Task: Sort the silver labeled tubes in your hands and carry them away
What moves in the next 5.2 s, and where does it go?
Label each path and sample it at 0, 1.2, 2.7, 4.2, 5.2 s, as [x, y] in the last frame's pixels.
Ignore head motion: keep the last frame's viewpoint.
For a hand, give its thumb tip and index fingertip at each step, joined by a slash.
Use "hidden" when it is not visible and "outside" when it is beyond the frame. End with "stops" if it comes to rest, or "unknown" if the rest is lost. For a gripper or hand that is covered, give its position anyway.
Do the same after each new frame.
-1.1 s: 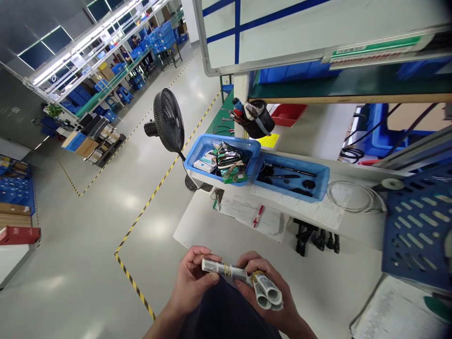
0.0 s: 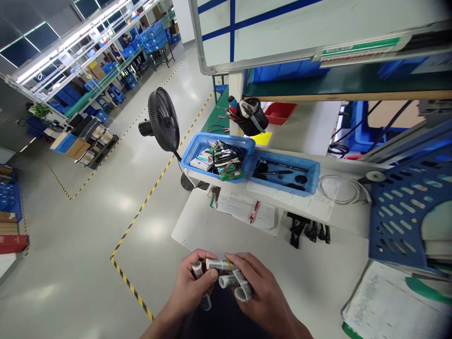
bunch of silver labeled tubes: [222, 278] [226, 273] [225, 274] [200, 280] [203, 279]
left hand: [216, 270]/[214, 262] [219, 264]/[216, 257] [226, 277]/[218, 259] [195, 269]/[197, 272] [199, 272]/[198, 271]
right hand: [239, 278]/[224, 257] [247, 274]/[230, 251] [243, 277]/[226, 255] [210, 289]/[201, 267] [209, 283]/[202, 266]

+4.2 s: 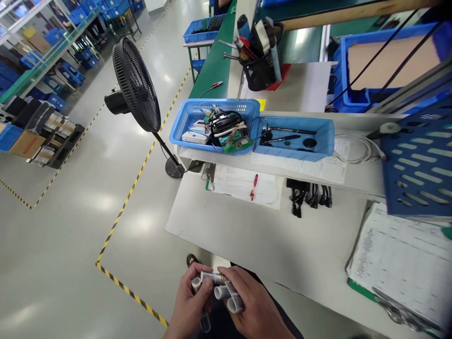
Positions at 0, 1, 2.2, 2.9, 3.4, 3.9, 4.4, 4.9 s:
bunch of silver labeled tubes: [219, 288] [223, 287] [231, 276] [229, 293] [244, 299] [252, 323] outside hidden
left hand: [210, 276]/[211, 276] [217, 279]/[213, 275] [219, 269]/[217, 267] [216, 287]/[213, 276] [228, 291]/[222, 280] [233, 313]/[226, 295] outside unknown
right hand: [234, 295]/[217, 270] [232, 290]/[219, 268] [235, 274]/[230, 266] [233, 292]/[228, 283] [249, 300]/[244, 289] [258, 326]/[254, 315] outside unknown

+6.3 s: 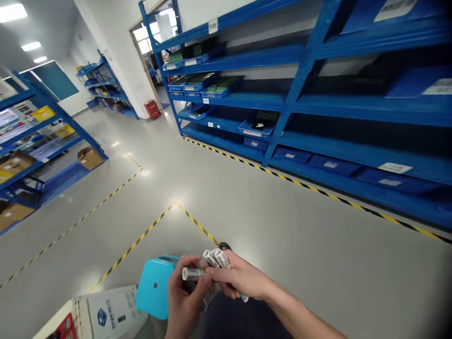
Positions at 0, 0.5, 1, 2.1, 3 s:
bunch of silver labeled tubes: [210, 266] [191, 176] [139, 172] [59, 195] outside
left hand: [208, 273]/[202, 263] [191, 175]/[188, 177] [138, 170]/[139, 175] [57, 191]/[58, 194] outside
right hand: [207, 273]/[212, 279] [193, 178]/[191, 181] [140, 173]/[141, 176] [64, 196]/[61, 195] outside

